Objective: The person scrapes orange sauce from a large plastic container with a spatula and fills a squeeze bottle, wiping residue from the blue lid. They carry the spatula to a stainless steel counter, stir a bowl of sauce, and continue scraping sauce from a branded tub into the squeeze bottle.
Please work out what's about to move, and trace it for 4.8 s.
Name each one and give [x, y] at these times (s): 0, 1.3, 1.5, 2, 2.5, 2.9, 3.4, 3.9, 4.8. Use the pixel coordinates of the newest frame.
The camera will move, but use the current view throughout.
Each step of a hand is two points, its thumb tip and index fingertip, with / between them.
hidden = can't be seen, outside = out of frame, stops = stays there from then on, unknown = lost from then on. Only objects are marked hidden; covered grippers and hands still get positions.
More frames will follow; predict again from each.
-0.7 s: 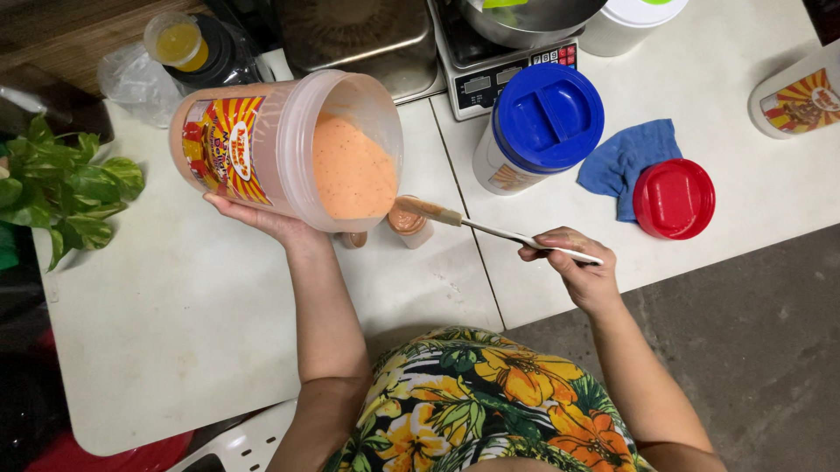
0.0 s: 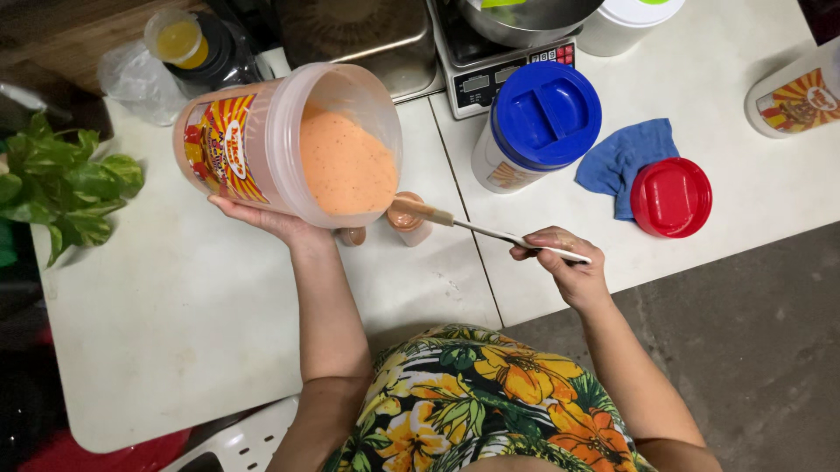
clear plastic pitcher of orange sauce: [291, 144] [339, 262] [316, 270] [293, 272] [314, 263] [301, 255] [301, 255] [296, 249] [305, 241]
spatula with white and black handle: [482, 229] [484, 154] [428, 202] [438, 191] [544, 167] [500, 172] [362, 225] [394, 220] [436, 174]
left hand: [209, 205]/[222, 154] [309, 297]/[317, 258] [319, 299]/[332, 252] [318, 276]/[344, 240] [343, 276]/[369, 260] [348, 288]/[372, 268] [373, 326]/[384, 314] [376, 245]/[270, 258] [394, 233]/[290, 218]
right hand: [541, 254]/[530, 240] [558, 133]/[545, 136] [490, 167]/[478, 173] [506, 163]/[493, 171] [614, 181]/[602, 169] [567, 176]/[553, 166] [410, 226]/[394, 218] [458, 220]/[412, 232] [483, 172]/[470, 160]

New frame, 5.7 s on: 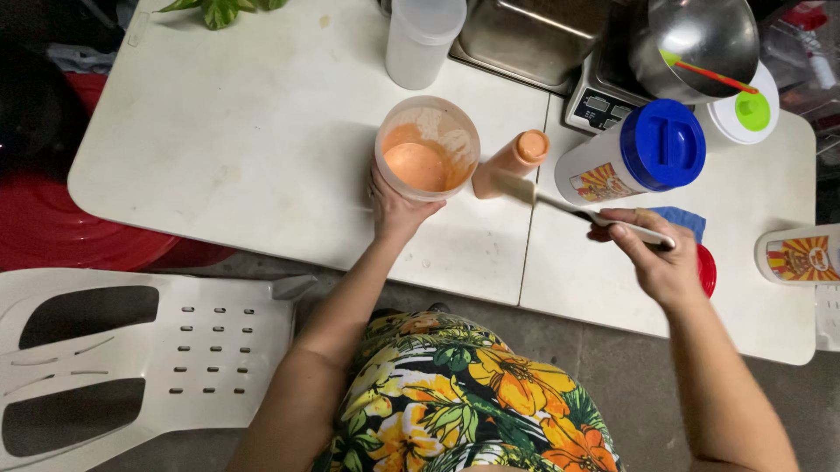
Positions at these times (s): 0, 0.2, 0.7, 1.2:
spatula with white and black handle: [575, 211] [541, 229] [525, 228] [547, 178]
right hand: [612, 230]/[603, 217] [581, 243]/[573, 234] [561, 234]/[553, 228] [602, 186]/[592, 177]

